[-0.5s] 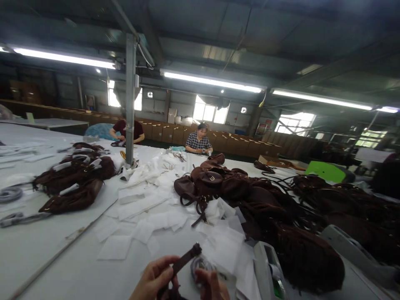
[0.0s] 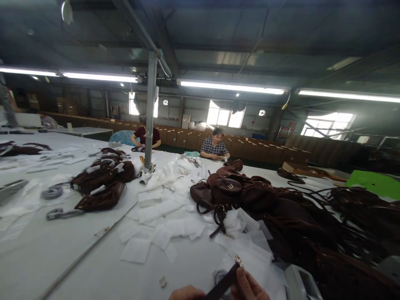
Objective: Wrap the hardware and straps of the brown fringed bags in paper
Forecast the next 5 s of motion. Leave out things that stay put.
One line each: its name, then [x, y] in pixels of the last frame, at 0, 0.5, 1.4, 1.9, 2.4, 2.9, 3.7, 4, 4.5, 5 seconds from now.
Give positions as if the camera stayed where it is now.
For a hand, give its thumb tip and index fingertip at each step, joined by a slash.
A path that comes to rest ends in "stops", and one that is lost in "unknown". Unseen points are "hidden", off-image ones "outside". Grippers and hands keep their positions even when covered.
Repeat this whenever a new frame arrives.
translucent white paper sleeve: hidden hidden hidden [233, 228] [231, 256] outside outside outside outside outside

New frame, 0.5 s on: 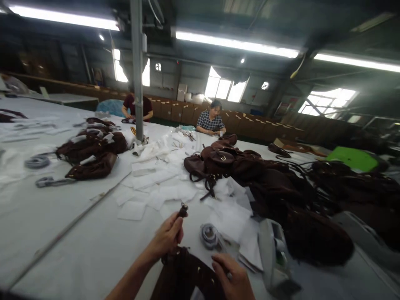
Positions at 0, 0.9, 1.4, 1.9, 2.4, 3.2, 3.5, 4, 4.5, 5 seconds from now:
brown fringed bag with straps: [189, 279] hidden hidden hidden [213, 295] outside outside outside outside outside
translucent white paper sleeve: hidden hidden [225, 193] [221, 214] [211, 250] outside outside outside outside [225, 279]
right hand: [214, 264]/[211, 262] [223, 218]/[219, 216] [222, 193]/[222, 197] [222, 208]/[221, 208] [223, 219]/[222, 219] unknown

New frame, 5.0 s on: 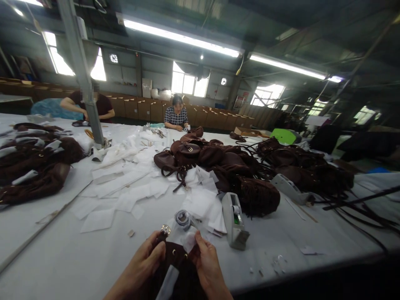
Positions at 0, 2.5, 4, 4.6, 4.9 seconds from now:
brown fringed bag with straps: [174, 273] [175, 262] [163, 256] [167, 255] [162, 258]
translucent white paper sleeve: [188, 242] [176, 229] [169, 218] [173, 216] [167, 207]
left hand: [166, 240]/[169, 244] [168, 238]/[169, 241] [168, 219]/[169, 214] [162, 240]/[168, 234] [164, 227]/[168, 228]

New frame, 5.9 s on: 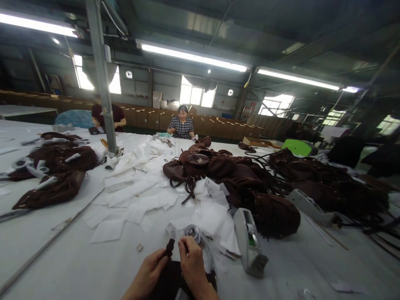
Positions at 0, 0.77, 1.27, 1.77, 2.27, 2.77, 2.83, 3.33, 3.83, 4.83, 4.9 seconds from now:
brown fringed bag with straps: [174, 283] [177, 285] [166, 277] [162, 265] [162, 282] [180, 280] [182, 281] [185, 279] [186, 284] [190, 285] [191, 285]
translucent white paper sleeve: [173, 232] [176, 232] [169, 229] [169, 232] [160, 245] [175, 248] [177, 244] [180, 244] [181, 250] [195, 242] [195, 241]
left hand: [169, 256]/[174, 249] [171, 257]/[176, 262] [165, 251]/[168, 251] [158, 251]/[162, 243] [154, 263]/[160, 256] [156, 273]/[164, 267] [156, 270]/[163, 266] [156, 271]/[163, 265] [156, 268]/[160, 252] [192, 237]/[190, 250] [191, 239]/[191, 246]
right hand: [181, 241]/[178, 248] [181, 243]/[179, 252] [176, 244]/[173, 252] [168, 249]/[164, 257] [166, 253]/[165, 264] [187, 223]/[186, 223] [191, 220]/[190, 222] [196, 220]/[198, 217] [203, 218]/[202, 223] [208, 220]/[209, 230] [208, 220]/[209, 231]

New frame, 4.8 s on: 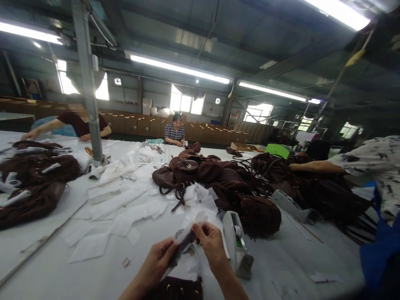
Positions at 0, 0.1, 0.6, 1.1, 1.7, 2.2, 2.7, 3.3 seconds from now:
brown fringed bag with straps: [176, 290] [177, 290] [175, 284] [167, 292] [155, 294] [156, 290] [161, 293] outside
translucent white paper sleeve: [181, 246] [182, 246] [176, 239] [173, 251] [165, 247] [164, 251] [168, 262] [161, 259]
left hand: [178, 242]/[177, 256] [178, 243]/[178, 252] [173, 240]/[169, 256] [165, 257]/[158, 267] [161, 246]/[161, 254] [161, 247]/[164, 245] [165, 260]/[169, 258] [158, 260]/[164, 262]
right hand: [194, 223]/[195, 233] [194, 223]/[195, 234] [192, 230]/[188, 219] [188, 243]/[183, 235] [163, 252]/[165, 250] [160, 251]/[161, 248] [159, 264]/[166, 254] [161, 267]/[163, 257]

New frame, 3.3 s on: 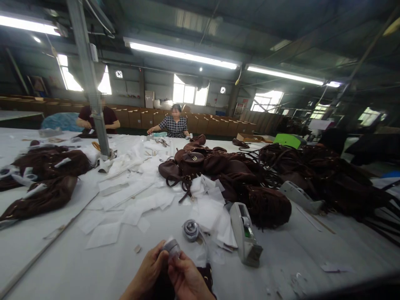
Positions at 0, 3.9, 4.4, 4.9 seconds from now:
translucent white paper sleeve: [172, 248] hidden [156, 260] [169, 252]
tan paper strip: hidden [185, 214] [177, 235] [176, 259]
right hand: [172, 256]/[173, 247] [188, 215]/[185, 218] [184, 235]/[179, 241] [175, 256]/[173, 264]

